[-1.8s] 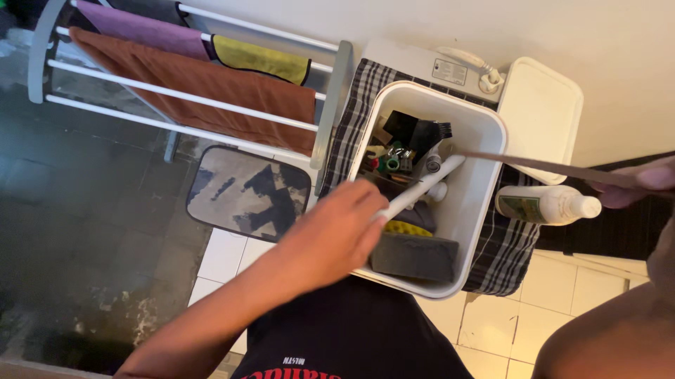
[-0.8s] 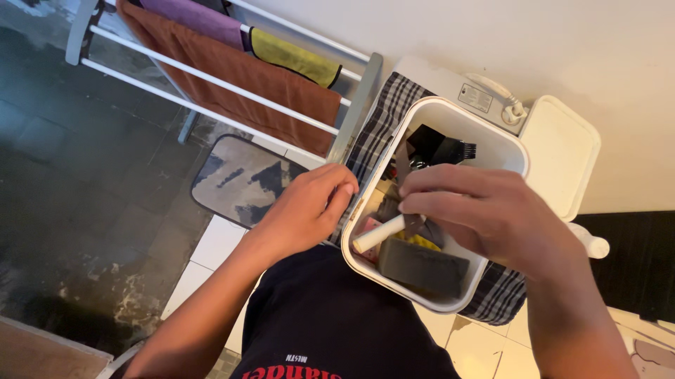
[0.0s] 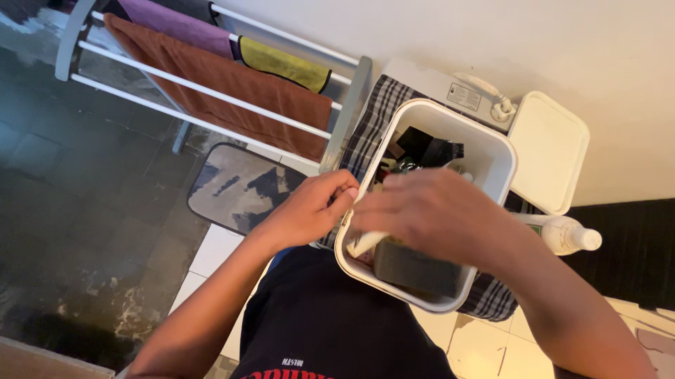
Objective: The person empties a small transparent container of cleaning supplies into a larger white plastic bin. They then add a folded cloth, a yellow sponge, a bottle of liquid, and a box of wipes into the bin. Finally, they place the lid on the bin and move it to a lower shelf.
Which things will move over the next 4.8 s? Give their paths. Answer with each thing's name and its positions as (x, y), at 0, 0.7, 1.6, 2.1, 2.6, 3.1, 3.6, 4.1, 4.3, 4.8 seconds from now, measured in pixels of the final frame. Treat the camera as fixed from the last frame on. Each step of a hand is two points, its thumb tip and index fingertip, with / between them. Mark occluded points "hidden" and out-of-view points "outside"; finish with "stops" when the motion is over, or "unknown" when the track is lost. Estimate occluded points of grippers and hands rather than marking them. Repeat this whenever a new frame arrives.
white plastic bin: (426, 204) (426, 204) (427, 203) (457, 200) (412, 209) (442, 198) (432, 201) (428, 204) (426, 203) (422, 206)
black cylindrical tube: hidden hidden hidden hidden (472, 177) (564, 185) (389, 204) (370, 197) (366, 199) (401, 171)
left hand: (355, 192)/(352, 195) (352, 192)/(350, 198) (359, 265)/(358, 195) (422, 157)/(423, 114) (513, 99)/(482, 104) (466, 108)/(471, 92) (398, 149)/(400, 108) (382, 152)/(393, 121) (382, 153)/(394, 120) (381, 158)/(376, 154)
right hand: (383, 229)/(363, 229) (370, 243)/(352, 241) (381, 244)/(368, 221) (508, 196)/(508, 189) (465, 184)/(484, 161) (547, 188)/(593, 169) (389, 221)/(392, 200) (375, 220)/(378, 203) (371, 218)/(374, 203) (450, 198)/(456, 198)

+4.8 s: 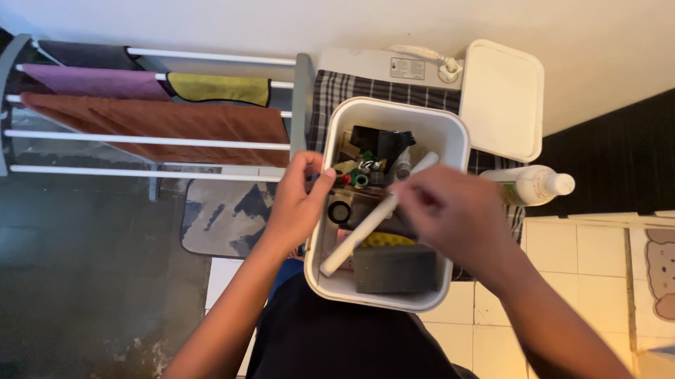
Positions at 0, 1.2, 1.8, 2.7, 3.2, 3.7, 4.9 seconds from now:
white plastic bin: (386, 204) (402, 148) stops
dark gray sponge block: (394, 270) (394, 270) (430, 186) (376, 119) (370, 94) (370, 39) (360, 91)
yellow bath sponge: (387, 241) (387, 241) (387, 241) (396, 210) (429, 103) (372, 106) (395, 126)
pink soap box: (345, 253) (345, 253) (345, 253) (345, 253) (345, 253) (345, 253) (375, 211)
left hand: (330, 169)/(325, 166) (343, 116)/(329, 144) (363, 132)/(350, 99) (385, 140)/(360, 93) (366, 94)/(358, 82) (360, 128)/(356, 90) (384, 145)/(367, 99)
right hand: (406, 195)/(413, 192) (463, 141)/(464, 136) (455, 201)/(438, 156) (420, 210)/(418, 199) (439, 106)/(432, 91) (422, 183)/(420, 172) (387, 231)/(371, 208)

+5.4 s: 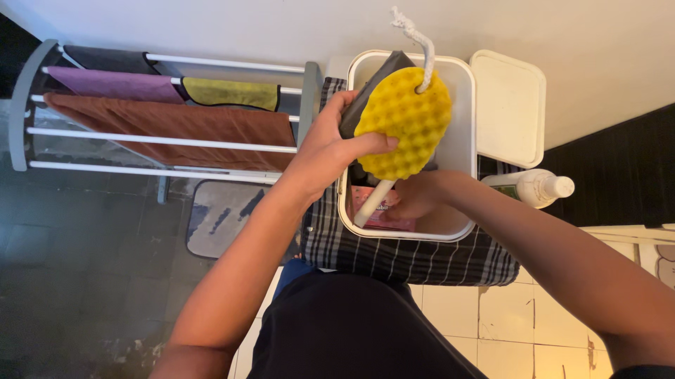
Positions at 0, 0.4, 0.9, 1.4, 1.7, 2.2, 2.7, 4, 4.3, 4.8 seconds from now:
white plastic pipe: (378, 196) (378, 196) (378, 196) (389, 176) (476, 145) (418, 161) (380, 164) (369, 168) stops
yellow bath sponge: (403, 124) (403, 124) (404, 124) (398, 120) (371, 94) (349, 86) (349, 91) (347, 82) (345, 81) (371, 91)
left hand: (389, 142)/(374, 98) (389, 142)/(373, 96) (394, 141)/(373, 96) (387, 137)/(369, 96) (359, 114)/(365, 90) (337, 109)/(346, 80) (338, 114)/(349, 87) (339, 106)/(342, 75) (338, 106)/(343, 74) (365, 115)/(367, 75)
right hand: (385, 219)/(385, 200) (370, 207)/(362, 193) (387, 203)/(371, 173) (394, 176)/(384, 165) (449, 160)/(448, 133) (394, 183)/(391, 166) (366, 181)/(372, 172) (398, 225)/(376, 186) (423, 201)/(425, 181) (541, 183)/(555, 174)

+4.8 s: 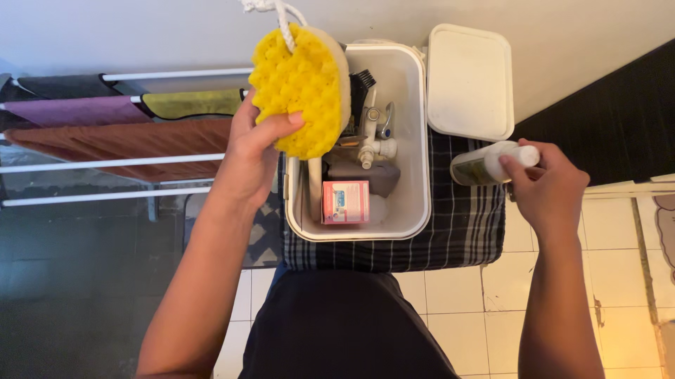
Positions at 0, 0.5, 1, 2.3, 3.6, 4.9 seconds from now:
white plastic pipe: (315, 174) (315, 174) (315, 174) (311, 173) (373, 129) (369, 168)
dark gray sponge block: hidden (310, 32) (298, 36) hidden hidden (292, 93)
yellow bath sponge: (301, 92) (324, 101) (318, 103) (283, 98) (284, 98) (343, 119)
white bottle with green label: (493, 164) (526, 137) (388, 186) (387, 203) stops
left hand: (295, 119)/(297, 75) (314, 126)/(311, 82) (308, 127)/(302, 87) (277, 124)/(280, 81) (278, 125)/(283, 81) (334, 149)/(293, 87)
right hand: (505, 158)/(520, 146) (574, 116)/(577, 90) (374, 194)/(404, 156) (307, 141)/(310, 135) (383, 158)/(373, 128) (385, 143)/(386, 65)

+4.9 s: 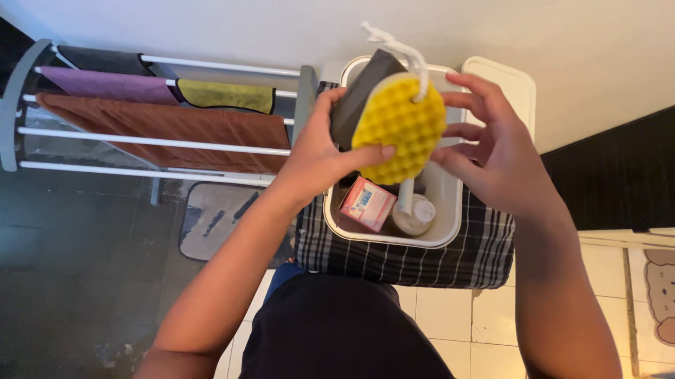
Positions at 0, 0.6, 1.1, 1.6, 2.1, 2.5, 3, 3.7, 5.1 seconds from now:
white bin lid: (506, 100) (506, 100) (506, 100) (506, 100) (506, 100) (506, 100) (506, 100) (562, 104) (412, 167)
dark gray sponge block: (362, 97) (346, 86) (359, 111) (454, 137) (426, 124) (417, 124) (426, 121) stops
yellow bath sponge: (399, 128) (413, 164) (364, 198) (373, 201) (380, 206) (381, 204) (374, 198) stops
left hand: (389, 153)/(350, 93) (324, 111)/(311, 74) (323, 122)/(321, 113) (388, 181)/(382, 166) (371, 214)/(378, 192) (373, 216)/(379, 189) (417, 175)/(422, 138) (384, 112)/(390, 86) (346, 161)/(330, 115)
right hand: (439, 155)/(451, 84) (416, 158)/(440, 130) (384, 174)/(396, 161) (448, 136)/(479, 95) (438, 116)/(442, 102) (411, 119)/(426, 109) (518, 124)/(536, 120) (575, 153)/(562, 164) (462, 215)/(458, 188)

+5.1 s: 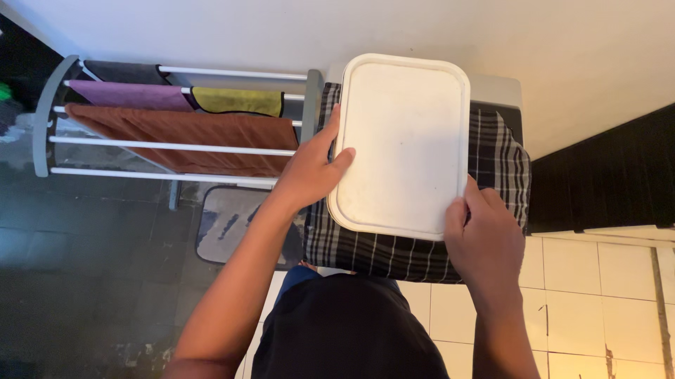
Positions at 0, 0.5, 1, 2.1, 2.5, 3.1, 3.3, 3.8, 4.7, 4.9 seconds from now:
white bin lid: (401, 146) (372, 72) (318, 69) (321, 64) (308, 65) (314, 66) (316, 66) (306, 66) stops
rusty hacksaw blade: hidden (334, 195) (337, 187) (491, 196) (490, 117) (497, 162) (444, 134) (390, 113) (378, 109) (350, 129)
left hand: (349, 153)/(333, 110) (304, 87)/(295, 48) (278, 104)/(281, 78) (279, 87)/(281, 61) (268, 88)/(271, 62) (273, 90)/(276, 64) (275, 90)/(277, 64) (267, 92)/(269, 66) stops
right hand: (462, 202)/(458, 176) (467, 123)/(456, 108) (339, 221)/(353, 218) (587, 242)/(574, 246) (591, 168)/(585, 172) (589, 210)/(578, 223) (516, 157)/(513, 177) (434, 117)/(438, 144) (417, 111)/(417, 134) (370, 130)/(381, 143)

